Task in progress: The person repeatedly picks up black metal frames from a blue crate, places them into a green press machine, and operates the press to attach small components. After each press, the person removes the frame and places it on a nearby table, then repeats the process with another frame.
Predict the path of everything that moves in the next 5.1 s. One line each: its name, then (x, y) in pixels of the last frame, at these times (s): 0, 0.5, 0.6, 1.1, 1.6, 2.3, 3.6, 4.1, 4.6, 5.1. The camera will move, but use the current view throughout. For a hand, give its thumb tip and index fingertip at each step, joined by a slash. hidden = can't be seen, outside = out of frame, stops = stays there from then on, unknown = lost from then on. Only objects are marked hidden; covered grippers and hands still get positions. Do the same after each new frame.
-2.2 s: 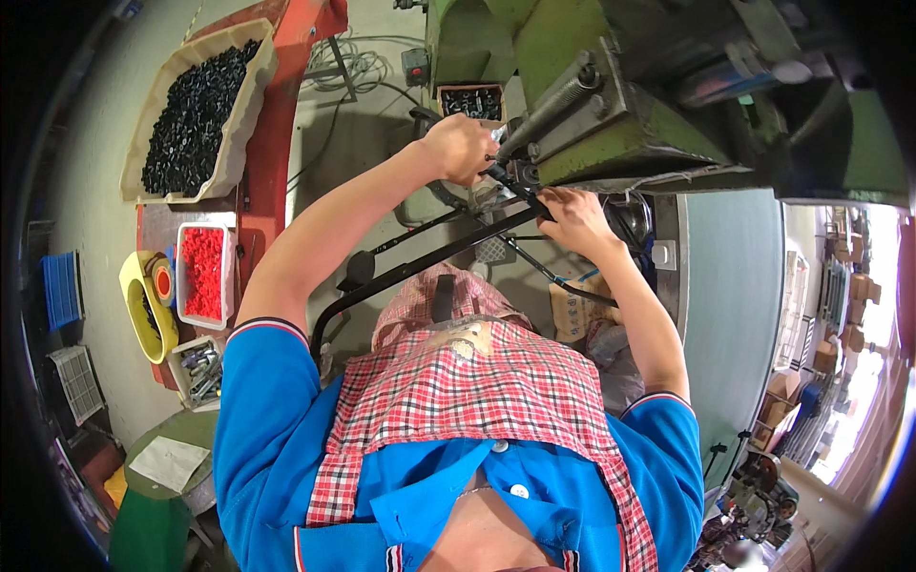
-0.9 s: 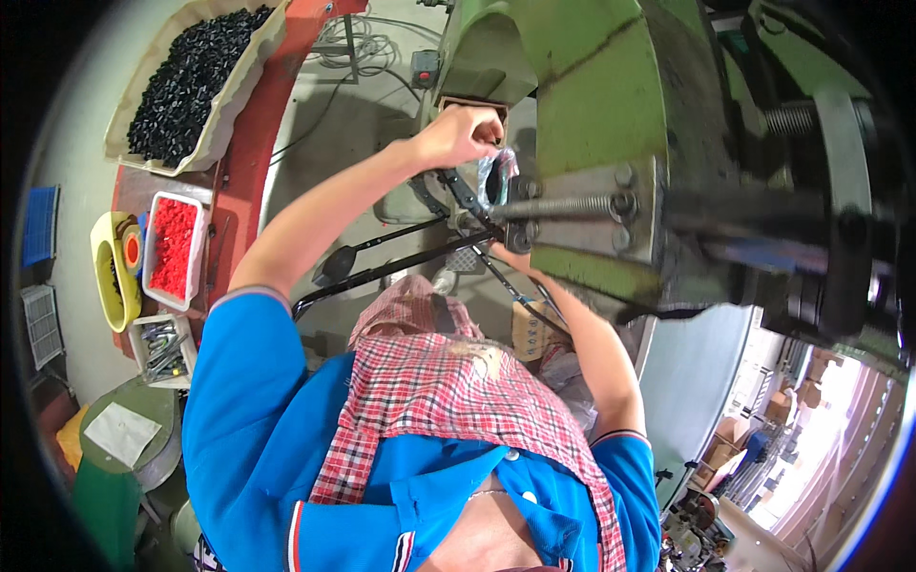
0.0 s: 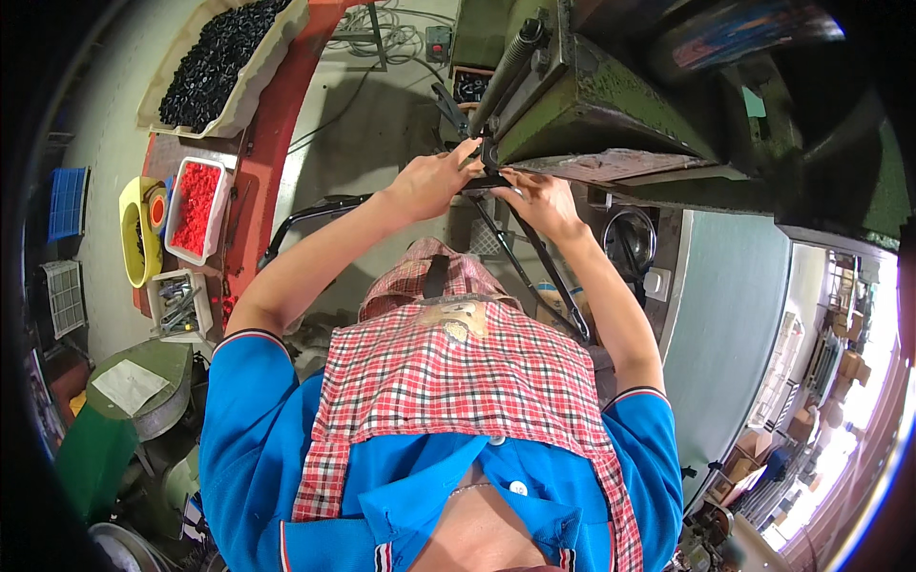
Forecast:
assembled black metal folding frame: (458, 200) (454, 191) (453, 189) (454, 186) (461, 199) (464, 199) (473, 209) (655, 352) (758, 254) (758, 254)
left hand: (444, 191)/(477, 163) (447, 174)/(475, 165) (448, 170)/(477, 164) (445, 171)/(486, 155) (455, 179)/(493, 158) (427, 182)/(408, 188) (403, 221)/(388, 221) (615, 364)/(629, 346) (559, 322)/(574, 309) (376, 342)/(372, 333)
right hand: (498, 189)/(503, 166) (505, 183)/(501, 164) (502, 180)/(501, 161) (498, 177)/(494, 158) (504, 192)/(505, 174) (531, 246)/(541, 239) (522, 284)/(529, 272) (669, 469)/(679, 467) (633, 279)/(639, 264) (517, 160)/(520, 159)

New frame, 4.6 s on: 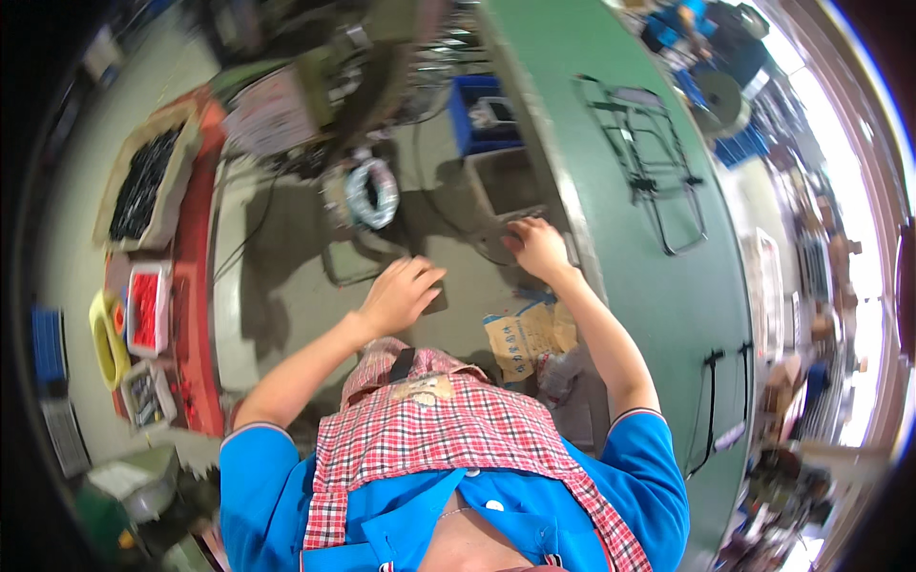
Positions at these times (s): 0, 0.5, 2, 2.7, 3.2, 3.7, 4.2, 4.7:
black U-shaped handle tube with plastic brackets: (716, 415) (716, 415) (716, 415) (716, 415) (716, 415) (716, 415) (716, 415) (723, 364)
left hand: (436, 295)/(443, 276) (307, 386)/(304, 381) (344, 224)/(336, 223) (250, 473)/(251, 471) outside (250, 566)/(250, 567) (335, 492)/(332, 490) (419, 508)/(413, 505)
right hand: (510, 239)/(512, 225) (399, 202)/(403, 201) (359, 206)/(357, 208) (352, 180)/(358, 180) (381, 233)/(386, 204) (464, 339)/(464, 322) (679, 340)/(694, 337) (712, 333)/(711, 328)

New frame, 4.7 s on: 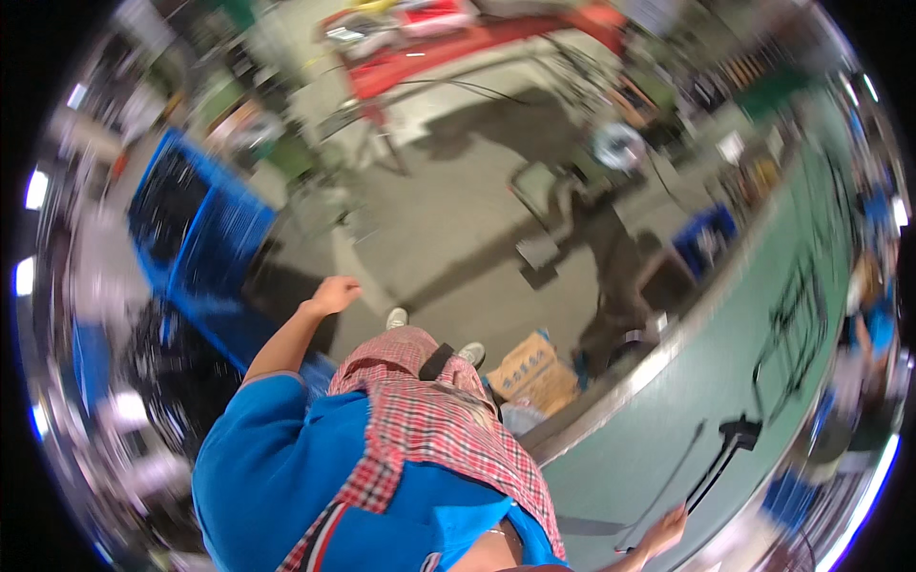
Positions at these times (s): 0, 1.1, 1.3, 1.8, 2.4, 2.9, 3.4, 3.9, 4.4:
black U-shaped handle tube with plastic brackets: (704, 486) (217, 293) (222, 279) (225, 284) (222, 281) (226, 287) (235, 236) (229, 179) (195, 160)
black metal tube frame with crossbars: hidden hidden hidden (194, 359) (190, 367) (142, 401) (91, 361) (170, 260) (198, 181)
left hand: (355, 290)/(355, 287) (205, 388)/(203, 391) (183, 375)/(182, 380) (166, 359)/(164, 365) (169, 362)/(172, 362) (97, 411)/(99, 404) unknown
right hand: (681, 503)/(680, 503) (249, 243)/(259, 251) (261, 242)/(270, 250) (260, 248)/(266, 255) (261, 263)/(268, 267) (264, 255)/(275, 263) (269, 216)/(282, 224) (267, 185)/(274, 182) (218, 169)/(218, 140)

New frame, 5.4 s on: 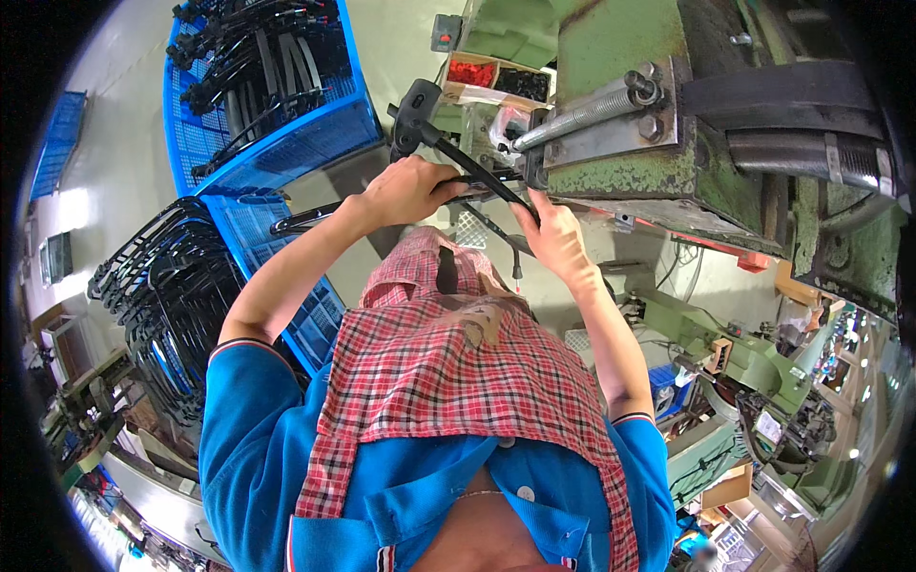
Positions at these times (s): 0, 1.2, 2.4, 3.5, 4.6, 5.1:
black U-shaped handle tube with plastic brackets: (501, 207) (499, 203) (511, 210) (509, 203) (517, 201) (524, 196)
black metal tube frame with crossbars: (415, 197) (443, 188) (421, 184) (416, 197) (424, 189) (419, 188)
left hand: (457, 188)/(450, 184) (533, 85)/(527, 76) (481, 183)/(472, 162) (405, 197)/(408, 190) (409, 198)/(411, 185) (415, 192)/(414, 184)
right hand: (516, 208)/(526, 185) (515, 214)/(522, 178) (521, 218)/(533, 223) (522, 213)/(535, 228) (523, 211)/(534, 227) (529, 209)/(541, 229)

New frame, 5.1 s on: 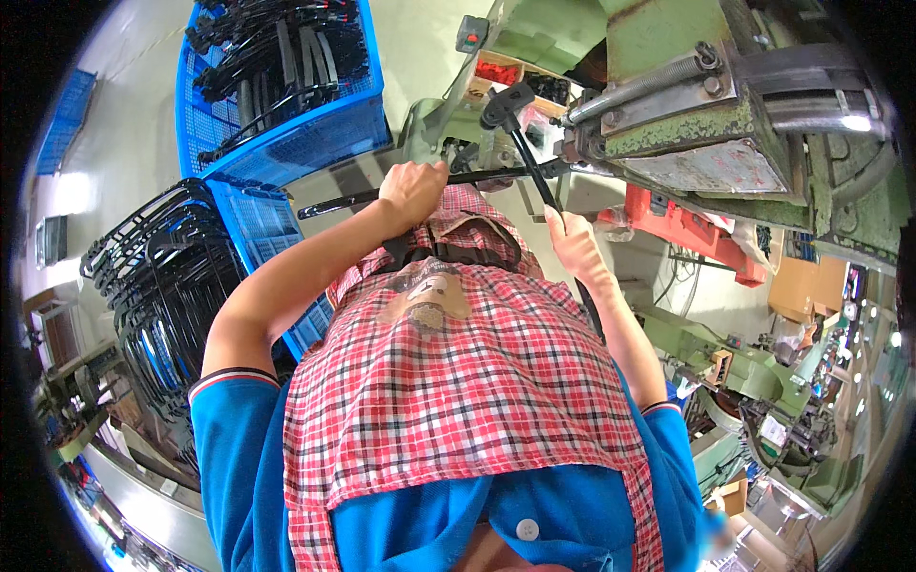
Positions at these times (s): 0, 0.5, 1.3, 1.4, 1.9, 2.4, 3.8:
black U-shaped handle tube with plastic brackets: (541, 197) (525, 196) (529, 209) (528, 207) (525, 208) (532, 216) (533, 217)
black metal tube frame with crossbars: (437, 183) (450, 195) (457, 196) (453, 197) (441, 199) (452, 190) (463, 201)
left hand: (432, 187)/(431, 179) (444, 202)/(431, 196) (495, 81)/(498, 82) (498, 74)/(502, 74) (495, 64)/(497, 59) (520, 163)/(521, 162) (444, 217)/(437, 205)

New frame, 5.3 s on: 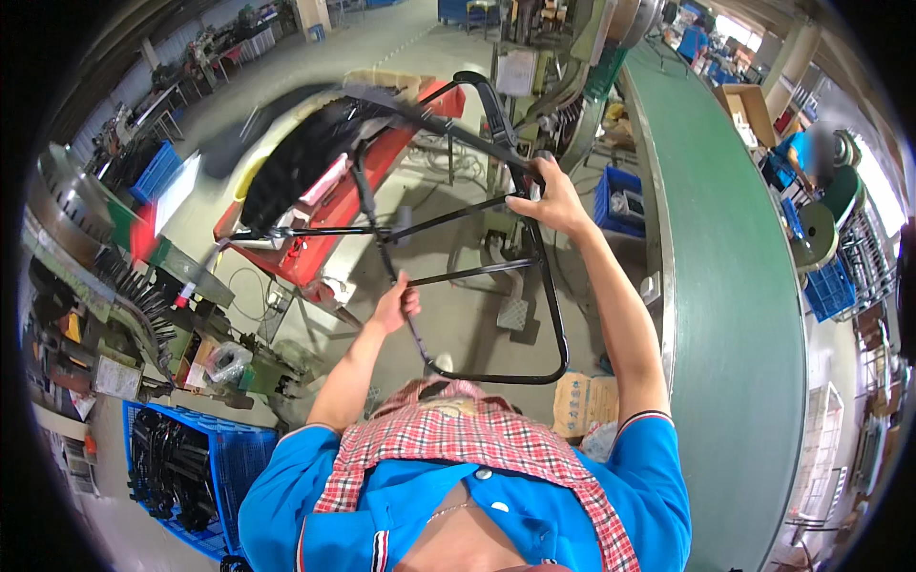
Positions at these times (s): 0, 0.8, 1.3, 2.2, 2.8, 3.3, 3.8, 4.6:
black U-shaped handle tube with plastic brackets: (429, 129) (527, 217) (528, 201) (524, 209) (517, 199) (533, 203) (526, 195) (523, 198)
black metal tube frame with crossbars: (465, 257) (479, 213) (481, 202) (486, 220) (476, 203) (491, 184) (472, 167) (468, 168)
left hand: (402, 272)/(413, 290) (492, 183)/(493, 179) (497, 160)/(495, 157) (518, 158)/(518, 158) (514, 159)/(512, 153) (506, 176)/(508, 159) (493, 168)/(515, 158) (495, 166)/(512, 154)
right hand: (514, 199)/(534, 172) (526, 205)/(532, 190) (533, 185)/(531, 172) (536, 205)/(537, 191) (530, 206)/(531, 188) (522, 186)/(526, 174) (523, 169)/(521, 159) (521, 166)/(522, 163)

